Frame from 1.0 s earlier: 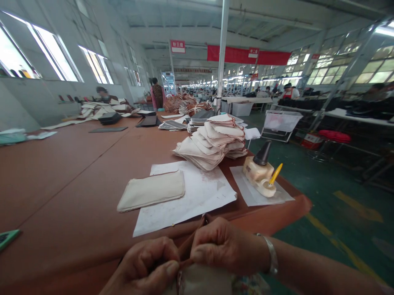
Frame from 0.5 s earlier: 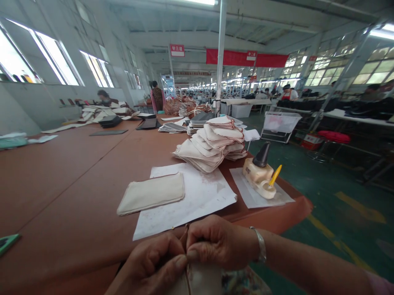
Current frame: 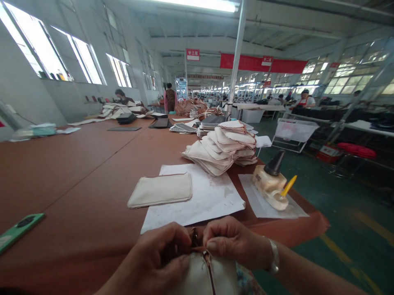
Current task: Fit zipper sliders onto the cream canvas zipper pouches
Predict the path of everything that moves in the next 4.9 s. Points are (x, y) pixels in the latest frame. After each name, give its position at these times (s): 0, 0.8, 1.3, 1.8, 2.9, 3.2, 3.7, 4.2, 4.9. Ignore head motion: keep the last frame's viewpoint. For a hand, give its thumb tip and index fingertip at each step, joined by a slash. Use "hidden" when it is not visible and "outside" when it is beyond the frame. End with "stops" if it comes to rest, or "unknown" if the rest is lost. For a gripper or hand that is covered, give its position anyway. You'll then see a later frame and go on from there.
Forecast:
cream canvas zipper pouch: (208, 274) (211, 275) (211, 280) (212, 280) (207, 289) (208, 290) (213, 288) (206, 267) (171, 283)
left hand: (188, 255)/(186, 259) (180, 250)/(190, 251) (196, 266)/(191, 267) (180, 260)/(193, 260) (199, 273)/(181, 287) (198, 267)/(189, 282) (210, 270)/(192, 288) unknown
right hand: (210, 248)/(209, 254) (208, 252)/(203, 258) (208, 256)/(204, 265) (209, 256)/(206, 263) (215, 278)/(214, 282) (215, 276)/(214, 279) (214, 271)/(221, 278) (220, 224)/(218, 231) (197, 263)/(196, 246)

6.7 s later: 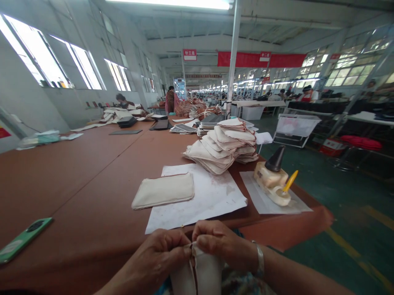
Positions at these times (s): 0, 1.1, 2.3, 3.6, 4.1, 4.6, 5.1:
cream canvas zipper pouch: (196, 270) (193, 287) (202, 287) (201, 283) (203, 287) (197, 290) (196, 287)
left hand: (197, 249)/(191, 267) (192, 268)/(190, 271) (199, 260)/(189, 275) (187, 259)/(180, 270) (172, 257)/(184, 262) (180, 259)/(183, 270) (179, 254)/(183, 262)
right hand: (194, 249)/(199, 249) (200, 264)/(198, 273) (202, 264)/(204, 272) (193, 253)/(198, 265) (196, 263)/(196, 263) (196, 266)/(195, 266) (196, 264)/(198, 261)

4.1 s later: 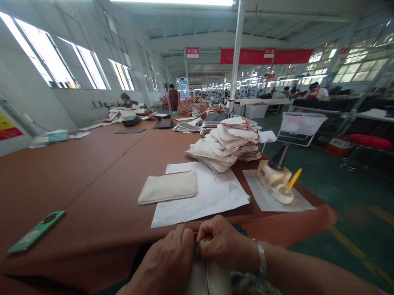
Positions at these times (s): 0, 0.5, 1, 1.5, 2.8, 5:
cream canvas zipper pouch: (207, 275) (201, 277) (200, 274) (206, 279) (204, 280) (226, 106)
left hand: (177, 248)/(188, 252) (184, 249)/(187, 259) (184, 244)/(188, 253) (182, 251)/(188, 256) (198, 255)/(184, 267) (174, 174)/(172, 169)
right hand: (200, 254)/(200, 254) (200, 256)/(199, 256) (200, 254)/(202, 252) (200, 256)/(201, 255) (205, 277)/(201, 260) (242, 109)/(242, 110)

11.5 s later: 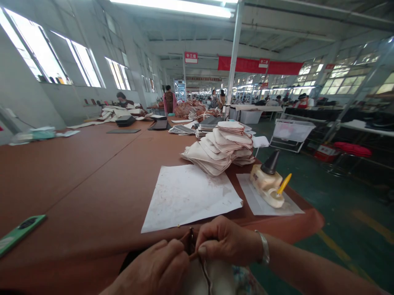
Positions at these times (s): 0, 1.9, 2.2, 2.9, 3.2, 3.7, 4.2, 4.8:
cream canvas zipper pouch: (208, 276) hidden hidden (185, 257) (190, 256) (195, 257) (198, 262) (203, 264)

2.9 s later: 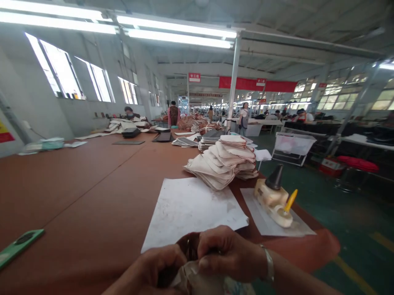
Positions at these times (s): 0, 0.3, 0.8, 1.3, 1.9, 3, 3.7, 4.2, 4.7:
cream canvas zipper pouch: (196, 277) (201, 276) (206, 277) (209, 284) (213, 287) outside (227, 294) (228, 288) (218, 289)
left hand: outside/(181, 289) (197, 275)/(186, 287) (202, 266)/(196, 278) (204, 269)/(197, 281) (208, 271)/(203, 286) (203, 283)/(199, 289) (207, 279)/(197, 292) unknown
right hand: (203, 271)/(207, 268) (205, 267)/(207, 269) (205, 270)/(208, 270) (205, 268)/(211, 270) (209, 269)/(209, 269) (217, 284)/(214, 286) (227, 263)/(229, 284) (228, 261)/(225, 280) (217, 263)/(212, 272)

